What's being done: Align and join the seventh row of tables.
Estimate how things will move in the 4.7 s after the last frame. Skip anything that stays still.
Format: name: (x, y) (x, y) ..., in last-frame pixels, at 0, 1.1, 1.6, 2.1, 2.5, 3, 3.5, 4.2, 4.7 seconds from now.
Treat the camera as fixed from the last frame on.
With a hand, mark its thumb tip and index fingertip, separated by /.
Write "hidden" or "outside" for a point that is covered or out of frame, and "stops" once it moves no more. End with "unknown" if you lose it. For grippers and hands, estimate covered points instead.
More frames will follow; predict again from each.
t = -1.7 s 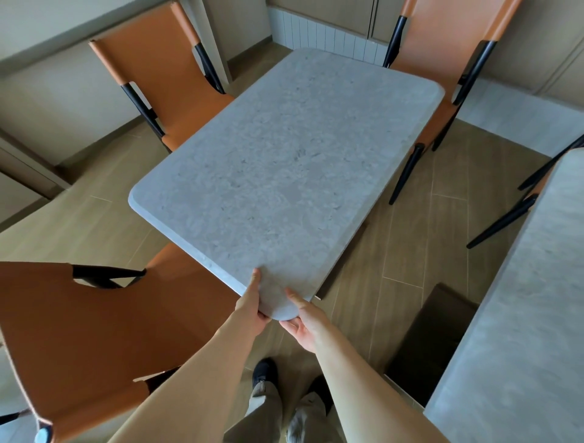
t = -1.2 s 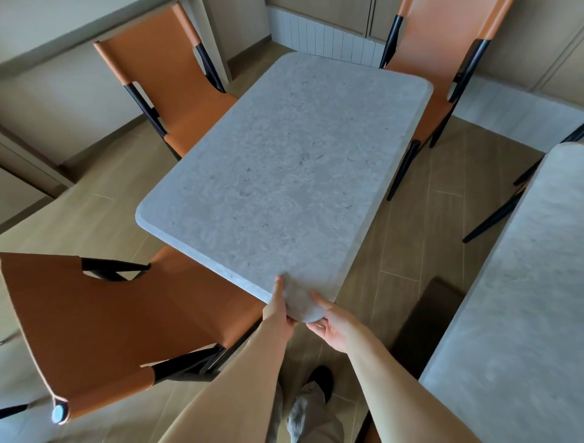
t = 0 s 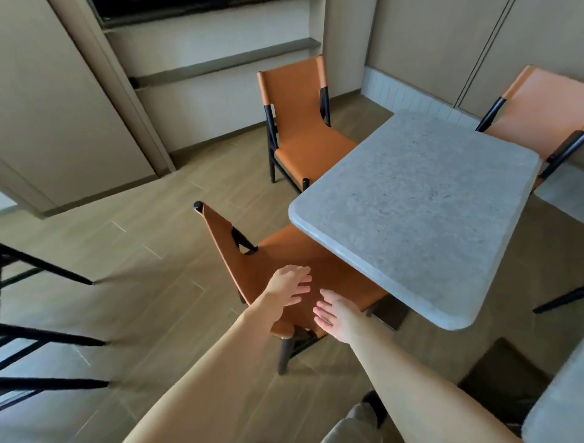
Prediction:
orange leather chair with black frame: (274, 274) (277, 273) (277, 280) (275, 282) (275, 279) (273, 281) (271, 289) (267, 318) (265, 330)
left hand: (306, 268)/(309, 270) (214, 234)/(219, 236) (229, 222)/(226, 227) (218, 221)/(220, 219) (216, 222)/(210, 223) (223, 223)/(208, 224) (218, 231)/(202, 229) (207, 260)/(191, 262) (197, 276)/(182, 278)

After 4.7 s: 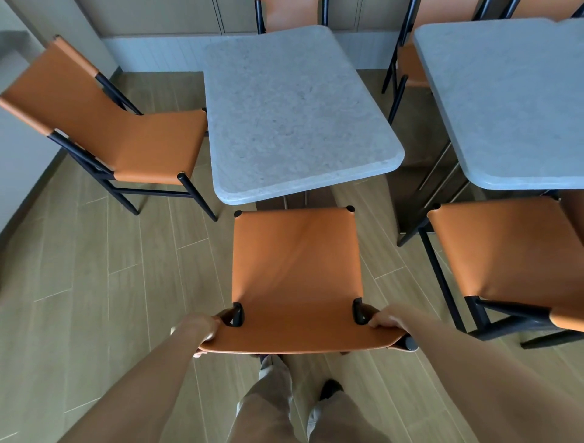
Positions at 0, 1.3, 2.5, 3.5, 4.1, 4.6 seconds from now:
orange leather chair with black frame: (297, 301) (338, 322) (311, 121) stops
left hand: (216, 325)/(207, 342) (258, 352)/(254, 367) (170, 258)/(180, 256) (63, 106)/(71, 111) (126, 66)/(134, 69) (223, 72)/(235, 66)
right hand: (370, 329)/(379, 331) (432, 366)/(444, 369) (252, 255)/(260, 253) (152, 127)/(158, 131) (177, 123)/(184, 130) (249, 104)/(263, 104)

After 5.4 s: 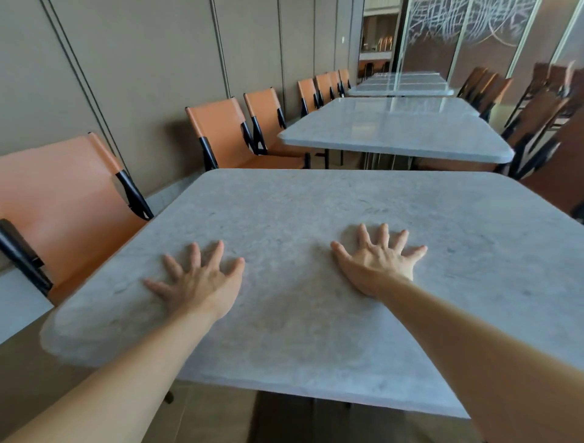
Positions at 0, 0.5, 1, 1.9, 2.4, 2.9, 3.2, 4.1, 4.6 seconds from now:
gray marble-top table: (351, 247) (332, 243) (332, 229) (345, 232) (344, 233) (333, 246) (349, 249) (356, 247) (356, 247)
left hand: (239, 256)/(217, 238) (236, 249)/(218, 229) (234, 222)/(221, 208) (226, 225)/(216, 213) (221, 233)/(212, 224) (222, 229)/(213, 229) (222, 230)/(214, 234) (231, 222)/(239, 204) (223, 214)/(236, 199)
right hand: (336, 241)/(363, 223) (331, 241)/(358, 222) (320, 222)/(350, 206) (310, 222)/(340, 206) (387, 198)/(400, 194) (381, 200)/(403, 192) (382, 199)/(400, 193) (351, 202)/(396, 198) (267, 195)/(270, 205)

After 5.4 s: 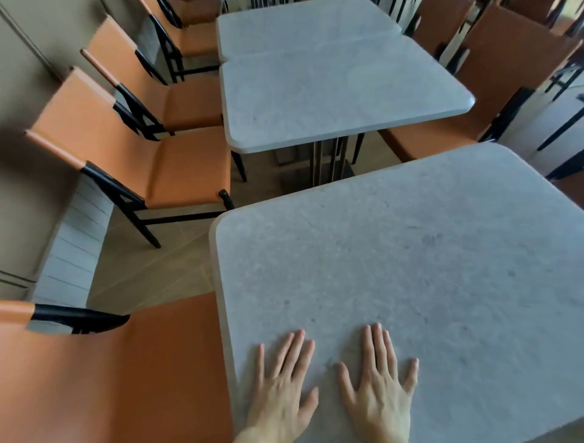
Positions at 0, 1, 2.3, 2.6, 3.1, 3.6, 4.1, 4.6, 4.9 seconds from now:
gray marble-top table: (415, 288) (419, 322) (396, 300) (388, 299) (387, 289) (397, 260) (397, 260) (416, 228) (428, 247)
left hand: (316, 404)/(308, 352) outside/(321, 401) (294, 410)/(285, 341) (281, 388)/(276, 320) (263, 359)/(263, 298) (339, 298)/(322, 285) (513, 367)/(502, 323) outside/(559, 252) (567, 291)/(556, 262)
right hand: (340, 366)/(368, 332) outside/(360, 395) (298, 388)/(316, 338) (284, 374)/(304, 318) (267, 334)/(292, 296) (412, 350)/(414, 329) outside outside/(574, 253) outside/(579, 277)

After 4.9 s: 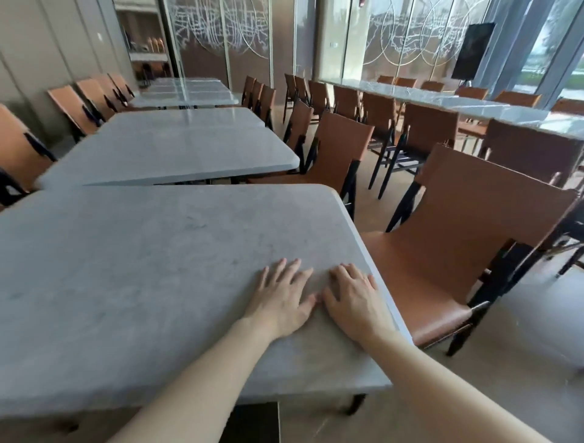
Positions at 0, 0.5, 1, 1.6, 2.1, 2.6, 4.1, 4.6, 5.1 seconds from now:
gray marble-top table: (178, 260) (167, 277) (173, 274) (197, 252) (195, 248) (185, 252) (136, 259) (136, 263) (154, 250)
left hand: (314, 293)/(310, 265) (324, 402)/(320, 303) (338, 377)/(332, 289) (365, 309)/(350, 246) (370, 289)/(352, 234) (225, 283)/(219, 257) (36, 334)/(39, 301) (34, 331)/(37, 298) (200, 309)/(195, 270)
right hand: (322, 287)/(330, 278) (329, 346)/(340, 301) (339, 321)/(342, 297) (359, 266)/(353, 242) (365, 250)/(354, 230) (275, 264)/(284, 247) (1, 396)/(41, 304) outside/(39, 301) (215, 285)/(222, 278)

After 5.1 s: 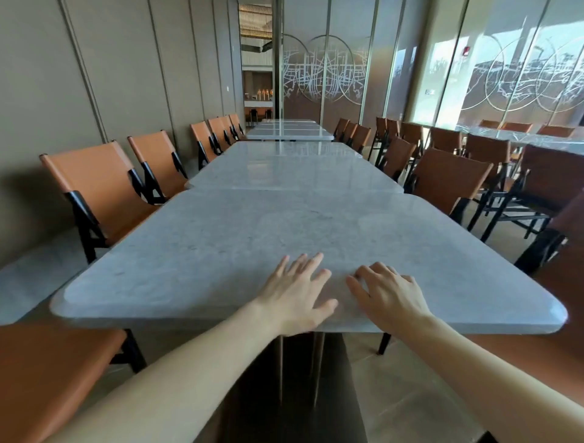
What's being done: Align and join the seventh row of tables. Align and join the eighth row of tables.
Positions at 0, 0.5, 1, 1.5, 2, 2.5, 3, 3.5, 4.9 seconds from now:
gray marble-top table: (301, 237) (309, 242) (300, 242) (293, 242) (281, 240) (287, 247) (274, 265) stops
left hand: (336, 299)/(329, 264) (454, 330)/(442, 257) (462, 322)/(450, 256) (463, 321)/(451, 255) (468, 321)/(452, 255) (474, 310)/(450, 256) outside outside outside
right hand: (349, 281)/(351, 278) (443, 284)/(423, 273) (448, 280)/(429, 272) (448, 278)/(431, 271) (450, 278)/(431, 273) (445, 279)/(426, 268) outside outside outside

